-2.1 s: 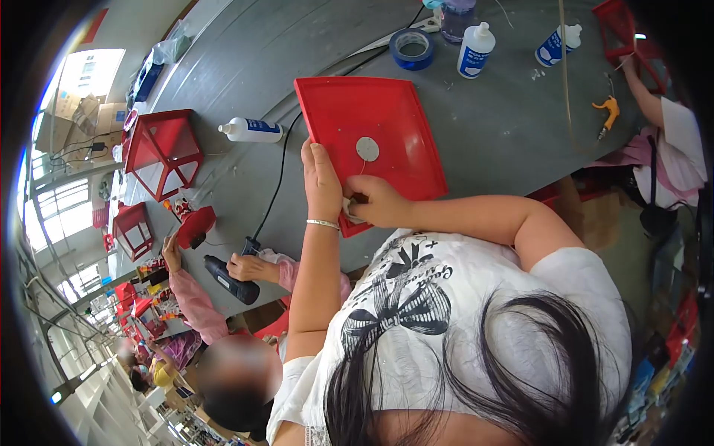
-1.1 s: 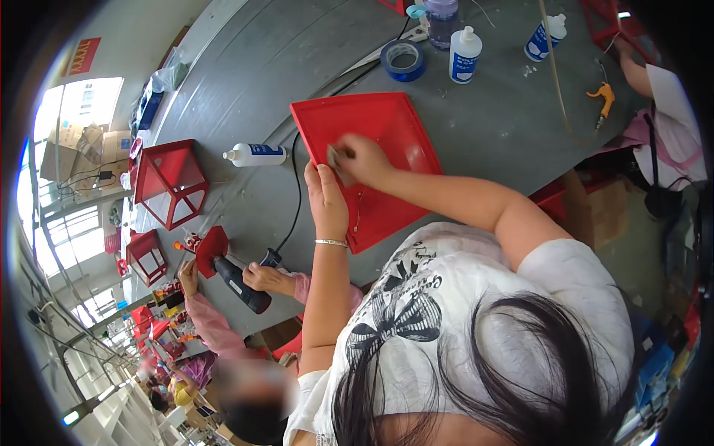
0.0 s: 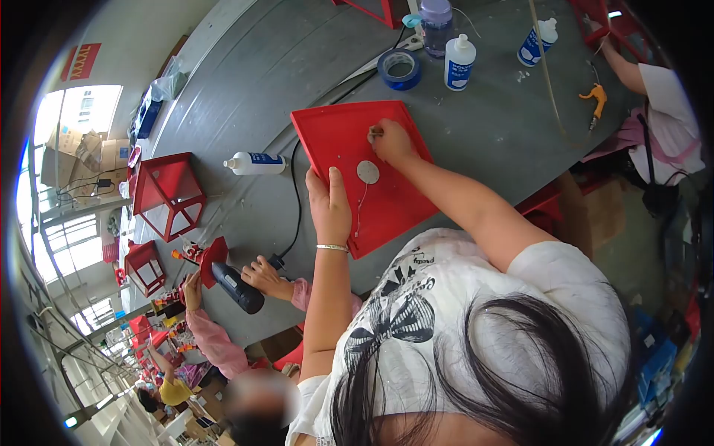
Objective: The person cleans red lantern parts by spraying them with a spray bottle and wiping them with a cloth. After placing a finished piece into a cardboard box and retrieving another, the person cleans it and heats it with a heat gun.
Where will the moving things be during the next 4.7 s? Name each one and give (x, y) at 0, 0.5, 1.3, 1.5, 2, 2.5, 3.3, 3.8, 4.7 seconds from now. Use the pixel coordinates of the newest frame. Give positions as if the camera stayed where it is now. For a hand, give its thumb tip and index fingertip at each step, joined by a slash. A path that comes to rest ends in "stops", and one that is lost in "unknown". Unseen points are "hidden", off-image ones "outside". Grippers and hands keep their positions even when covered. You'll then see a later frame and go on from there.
red plastic lantern roof: (366, 172) (366, 171) (381, 157) (379, 157) (379, 155) (374, 143) (373, 153) stops
small grayish wiping cloth: (375, 133) (356, 117) (331, 119) (316, 120) (355, 113) (394, 129) (448, 155) (450, 150) (399, 115)
left hand: (331, 168)/(327, 162) (334, 167)/(325, 162) (343, 162)/(320, 159) (340, 166)/(316, 167) (340, 173)/(309, 171) (340, 175)/(309, 171) (318, 257)/(290, 257) (334, 250)/(307, 255) (326, 268)/(302, 264)
right hand: (366, 137)/(368, 132) (368, 126)/(356, 117) (337, 127)/(327, 117) (317, 128)/(306, 118) (348, 120)/(351, 115) (401, 147)/(404, 140) (446, 146)/(448, 140) (447, 145)/(450, 139) (396, 114)/(396, 105)

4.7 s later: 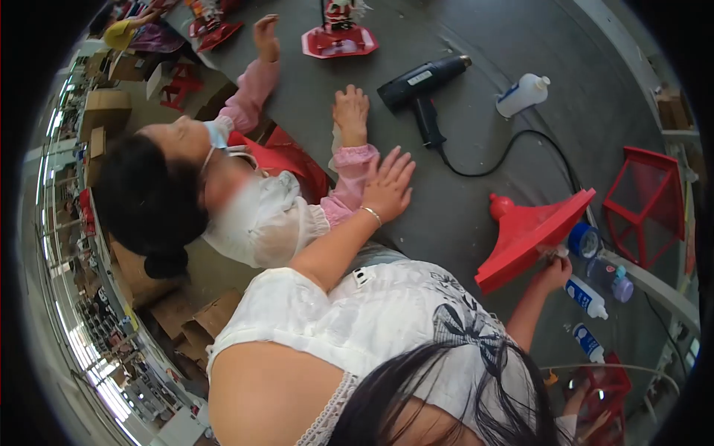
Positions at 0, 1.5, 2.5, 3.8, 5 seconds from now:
red plastic lantern roof: (532, 234) (524, 234) (515, 228) stops
small grayish wiping cloth: (554, 254) (560, 230) (564, 229) (517, 258) (501, 283)
left hand: (408, 191)/(409, 161) (511, 243)/(520, 208) (519, 254)/(541, 223) (543, 237)/(545, 225) (542, 246)/(546, 223)
right hand: (556, 253)/(562, 251) (564, 232)/(569, 230) (562, 225)/(567, 226) (526, 250)/(531, 247) (496, 289)/(500, 284)

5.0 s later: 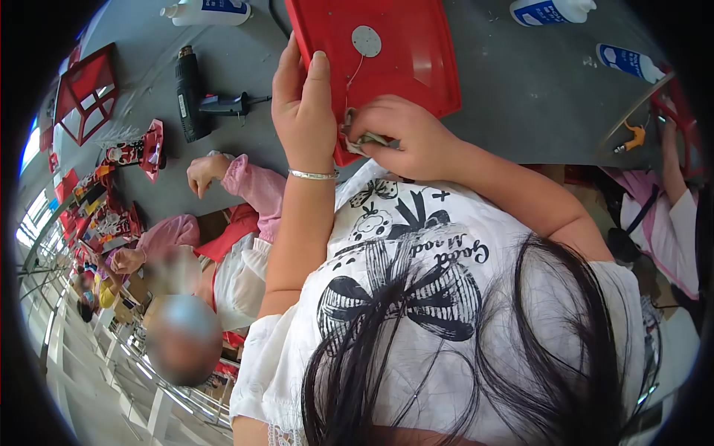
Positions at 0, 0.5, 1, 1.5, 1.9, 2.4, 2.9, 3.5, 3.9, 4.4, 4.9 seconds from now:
red plastic lantern roof: (370, 47) (367, 47) (362, 54) (358, 55) (359, 54) (352, 53) (353, 57) (353, 61) (342, 64) (325, 74) (363, 68)
small grayish wiping cloth: (363, 135) (362, 123) (365, 102) (402, 95) (411, 13) (413, 73) (434, 16) (433, 85) (436, 10) (438, 112) (401, 80)
left hand: (318, 56)/(300, 34) (319, 58)/(302, 34) (308, 79)/(292, 51) (309, 83)/(292, 54) (318, 71)/(301, 41) (317, 70)/(300, 39) (323, 74)/(304, 43) (324, 70)/(305, 42) (326, 75)/(308, 46) (327, 81)/(303, 49) (325, 72)/(306, 41)
right hand: (370, 145)/(359, 138) (381, 136)/(371, 126) (376, 107)/(366, 95) (413, 102)/(408, 92) (421, 18)/(415, 5) (422, 74)/(419, 67) (440, 22)/(436, 12) (447, 99)/(439, 85) (439, 13)/(437, 3) (445, 111)/(437, 100) (403, 83)/(403, 75)

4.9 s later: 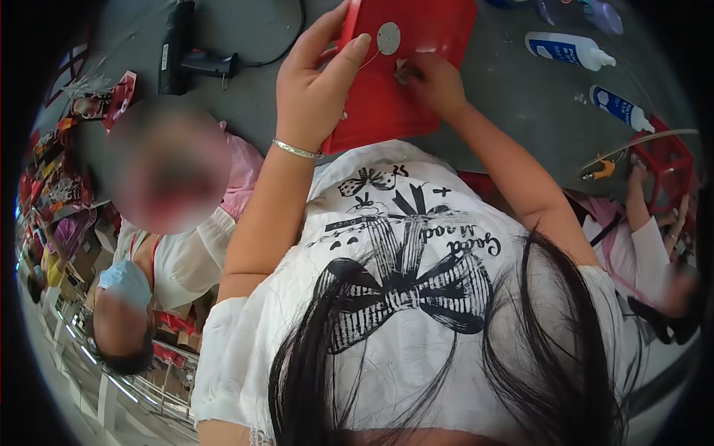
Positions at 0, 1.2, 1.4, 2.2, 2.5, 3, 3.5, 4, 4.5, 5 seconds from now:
red plastic lantern roof: (397, 49) (393, 54) (390, 46) (408, 39) (411, 35) (414, 26) (407, 23) (412, 24) (396, 25) (398, 34)
small grayish wiping cloth: (404, 72) (426, 114) (399, 112) (394, 96) (376, 15) (360, 77) outside outside (458, 3) (452, 33)
right hand: (406, 76)/(407, 69) (430, 120)/(430, 107) (402, 119)/(404, 106) (405, 105)/(402, 86) (370, 23)/(373, 7) (357, 70)/(364, 55) outside outside outside (455, 37)/(459, 31)

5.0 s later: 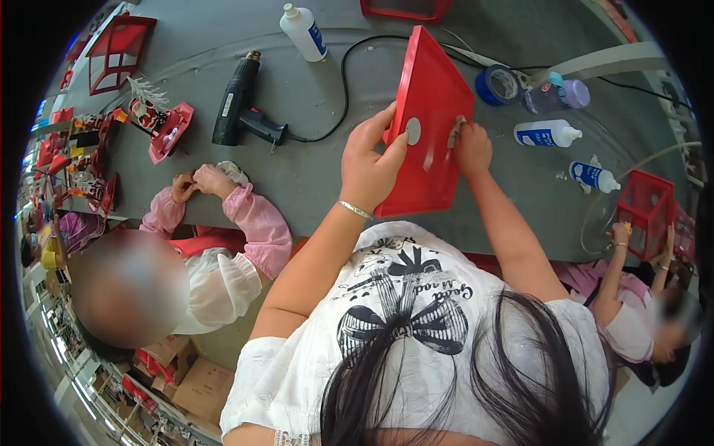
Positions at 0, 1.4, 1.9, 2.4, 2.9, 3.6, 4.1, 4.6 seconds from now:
red plastic lantern roof: (424, 134) (384, 157) (363, 155) (371, 170) (370, 170) (403, 166) (415, 134) (408, 156)
small grayish wiping cloth: (456, 132) (482, 189) hidden hidden hidden hidden hidden hidden
black heat gun: (236, 100) (236, 100) (236, 100) (236, 100) (236, 100) (236, 100) (238, 104) (207, 91)
left hand: (403, 140)/(394, 108) (308, 192)/(313, 187) (280, 185)/(301, 186) (293, 193)/(313, 192) (300, 198)/(314, 199) (344, 193)/(349, 189) (401, 206)/(388, 182) (384, 190)/(380, 190)
right hand: (458, 135)/(462, 130) (498, 191)/(506, 180) (467, 176)/(462, 180) (469, 192)/(468, 197) (465, 191)/(468, 197) (424, 127)/(423, 115) (255, 132)/(257, 112) (217, 119)/(230, 93)

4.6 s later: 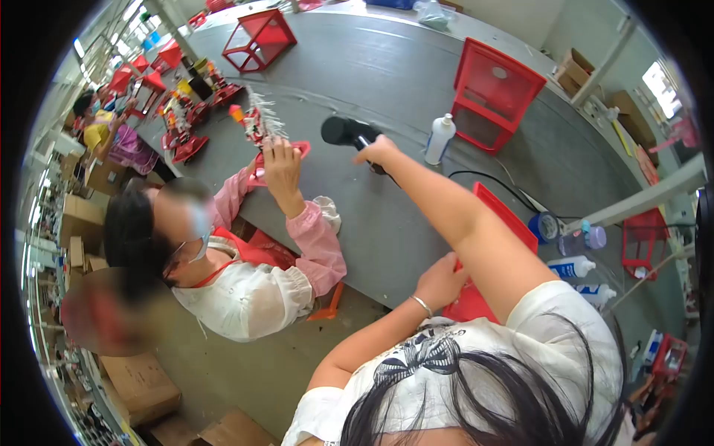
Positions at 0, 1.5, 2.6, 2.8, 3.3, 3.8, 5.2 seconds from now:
red plastic lantern roof: (491, 251) (490, 274) (492, 267) (491, 267) (492, 264) (493, 266) (492, 275)
black heat gun: (351, 134) (559, 247) (543, 220) (542, 244) (551, 277) (562, 302) (585, 333)
left hand: (468, 268)/(460, 270) (450, 272)/(445, 271) (448, 255)/(446, 265) (445, 248)/(445, 261) (448, 248)/(445, 263) (452, 256)/(446, 262) (447, 265)/(441, 269)
right hand: (358, 160)/(373, 148) (546, 285)/(547, 270) (533, 259)/(535, 250) (542, 288)/(540, 275) (549, 316)/(551, 301) (572, 337)/(571, 323) (591, 370)/(588, 354)

